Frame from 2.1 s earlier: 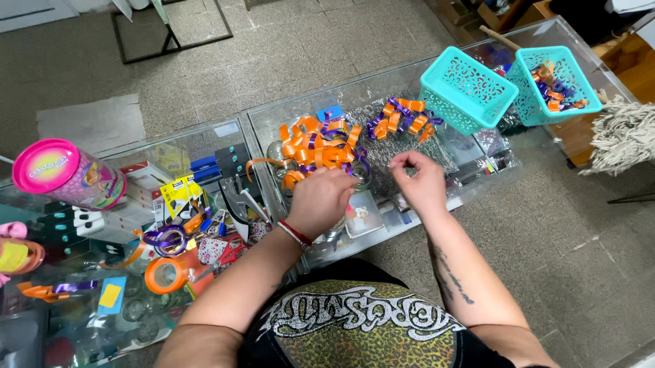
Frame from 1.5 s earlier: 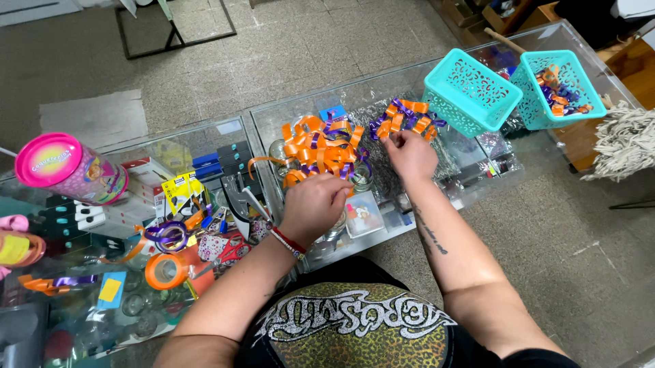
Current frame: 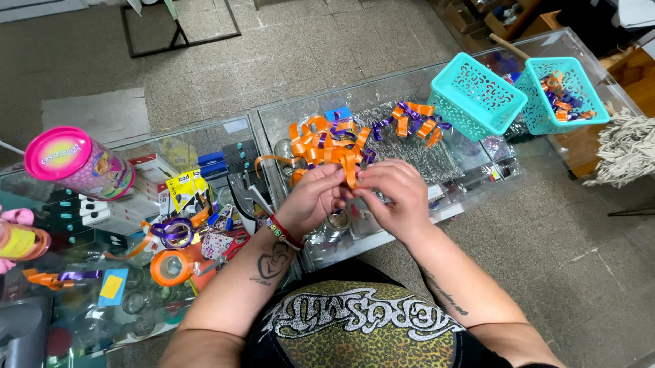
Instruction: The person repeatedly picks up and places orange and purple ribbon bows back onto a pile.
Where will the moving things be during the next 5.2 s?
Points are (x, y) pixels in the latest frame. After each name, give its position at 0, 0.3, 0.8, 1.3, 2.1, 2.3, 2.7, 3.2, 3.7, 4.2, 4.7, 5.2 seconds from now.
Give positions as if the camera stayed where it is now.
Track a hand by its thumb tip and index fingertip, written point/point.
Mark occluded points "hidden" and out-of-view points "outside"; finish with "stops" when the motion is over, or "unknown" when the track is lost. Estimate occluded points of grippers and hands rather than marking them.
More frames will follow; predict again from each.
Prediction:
orange curled ribbon bow: (350, 172) (351, 175) (352, 177) (340, 185) (341, 179) (344, 180) (350, 180) (349, 183) stops
left hand: (345, 173)/(351, 177) (343, 171)/(347, 173) (346, 175)/(348, 178) (321, 155)/(322, 154) (344, 179)/(345, 169) (341, 177)/(340, 172) (347, 177)/(344, 179) (346, 186)/(343, 191) (337, 177)/(343, 186) (347, 181)/(356, 177) (345, 182)/(343, 184) (343, 180)/(341, 179)
right hand: (353, 190)/(356, 185) (356, 187)/(355, 185) (371, 170)/(369, 171) (360, 209)/(365, 215) (352, 180)/(352, 180) (352, 176)/(357, 177) (357, 173)/(359, 175) (350, 180)/(354, 183) (350, 188)/(352, 182) (349, 191)/(352, 189) (352, 183)/(355, 186) (352, 186)/(354, 184)

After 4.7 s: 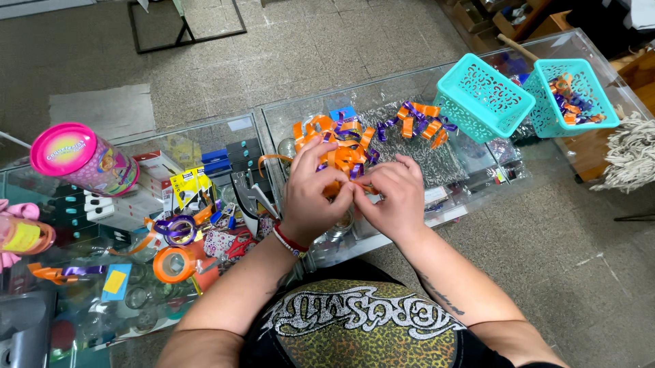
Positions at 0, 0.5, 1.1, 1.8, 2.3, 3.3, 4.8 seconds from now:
orange curled ribbon bow: (351, 187) (351, 187) (358, 210) (362, 203) (360, 201) (365, 187) (378, 173)
left hand: (349, 182)/(346, 183) (347, 179)/(344, 178) (352, 187)/(349, 186) (352, 187)/(349, 182) (358, 182)/(354, 180) (370, 188)/(362, 185) (366, 188)/(361, 190)
right hand: (355, 183)/(359, 186) (356, 186)/(358, 184) (358, 184)/(353, 187) (361, 181)/(355, 185) (366, 180)/(360, 183) (369, 187)/(370, 185) (373, 180)/(375, 186)

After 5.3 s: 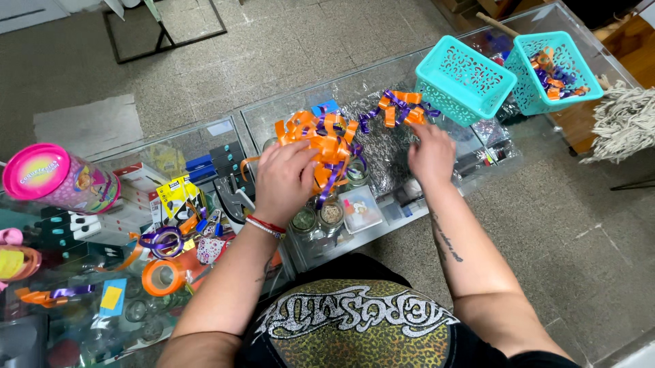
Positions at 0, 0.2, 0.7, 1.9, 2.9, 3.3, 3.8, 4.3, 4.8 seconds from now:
orange curled ribbon bow: (389, 113) (389, 113) (350, 138) (342, 169) (349, 170) (339, 164) (340, 171) (339, 174) (349, 182)
left hand: (314, 162)/(317, 153) (310, 162)/(315, 154) (334, 158)/(339, 139) (337, 169)/(342, 160) (333, 167)/(334, 164) (313, 155)/(315, 151) (335, 167)/(336, 162) (336, 167)/(336, 163) (337, 183)/(343, 166)
right hand: (414, 145)/(412, 128) (392, 136)/(395, 118) (357, 152)/(355, 144) (347, 176)/(352, 171) (371, 155)/(377, 155) (367, 169)/(358, 171) (344, 175)/(344, 170) (345, 173)/(345, 168) (344, 184)/(342, 174)

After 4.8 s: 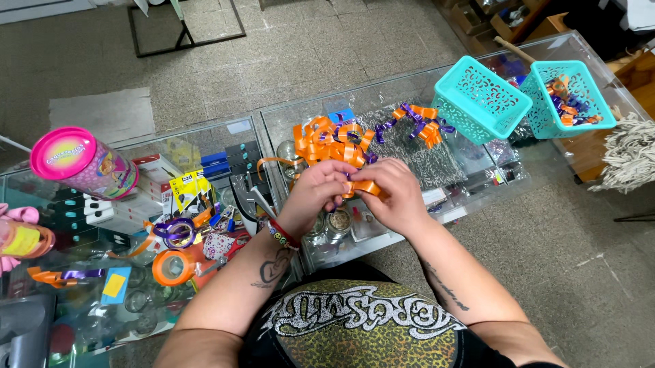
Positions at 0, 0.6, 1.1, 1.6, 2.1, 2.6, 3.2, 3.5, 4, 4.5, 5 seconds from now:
orange curled ribbon bow: (360, 187) (369, 186) (365, 194) (360, 184) (363, 206) (359, 193) (328, 165) hidden hidden hidden hidden
purple curled ribbon bow: (380, 133) (380, 133) (380, 133) (380, 133) (380, 133) (380, 133) (380, 133) (380, 133) (367, 144) (338, 177) (341, 190)
left hand: (348, 188)/(354, 171) (351, 189)/(353, 160) (352, 182)/(349, 156) (361, 185)/(359, 165) (356, 190)/(358, 186) (359, 191)/(360, 184) (321, 168)/(325, 159) (322, 176)/(327, 169) (331, 169)/(338, 161) (337, 175)/(341, 172) (341, 181)/(348, 186)
right hand: (355, 189)/(354, 179) (356, 190)/(360, 186) (355, 193)/(357, 191) (361, 183)/(359, 178) (360, 190)/(363, 188) (360, 192)/(363, 192) (408, 162)/(408, 160) (383, 152)/(386, 138) (380, 146)/(373, 145) (345, 182)/(344, 171) (349, 187)/(345, 184)

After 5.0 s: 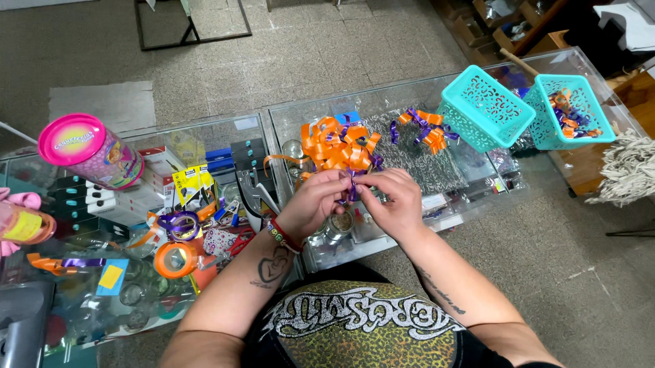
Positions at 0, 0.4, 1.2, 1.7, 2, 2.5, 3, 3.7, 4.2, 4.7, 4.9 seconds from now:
purple curled ribbon bow: (352, 186) (364, 180) (388, 171) (358, 175) (366, 188) (373, 196) (364, 195) (363, 187) (363, 194) (364, 181) (365, 182)
left hand: (349, 179)/(355, 184) (352, 183)/(354, 191) (347, 191)/(349, 195) (361, 197)/(359, 187) (359, 192)/(358, 182) (363, 193)/(364, 185) (360, 186)/(360, 185) (359, 187)/(355, 191) (353, 186)/(358, 184) (359, 193)/(361, 190) (362, 195)/(364, 191)
right hand: (357, 184)/(354, 181) (383, 177)/(381, 178) (434, 149)/(432, 150) (368, 183)/(358, 173) (361, 194)/(365, 189) (370, 185)/(365, 189) (368, 192)/(363, 189) (371, 191)/(371, 193) (366, 189)/(365, 186) (366, 195)/(367, 191) (367, 196)/(369, 194)

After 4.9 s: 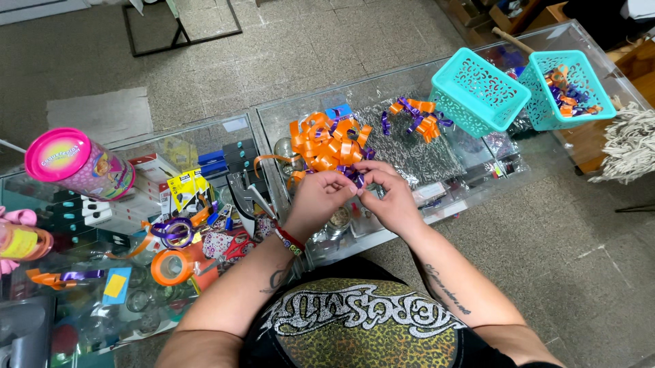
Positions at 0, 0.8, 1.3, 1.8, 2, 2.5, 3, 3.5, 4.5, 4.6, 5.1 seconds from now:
purple curled ribbon bow: (355, 178) (359, 183) (367, 188) (319, 138) (319, 141) (329, 137) stops
purple curled ribbon bow: (386, 123) (386, 123) (386, 123) (386, 123) (386, 123) (382, 128) (362, 159) (362, 178) (357, 181) (355, 178) (358, 174)
left hand: (353, 191)/(355, 186) (354, 190)/(357, 194) (365, 196)/(363, 195) (327, 158)/(329, 152) (330, 164)/(328, 158) (346, 170)/(342, 173) (361, 169)/(364, 165) (363, 187)/(363, 184) (353, 181)/(355, 184) (349, 177)/(352, 180) (358, 183)/(357, 179)
right hand: (359, 191)/(361, 190) (359, 196)/(361, 195) (366, 199)/(368, 199) (423, 167)/(422, 171) (414, 155)/(421, 165) (387, 137)/(387, 134) (371, 171)/(371, 164) (367, 175)/(369, 161) (366, 174)/(365, 167) (364, 180)/(362, 170) (363, 182)/(367, 146)

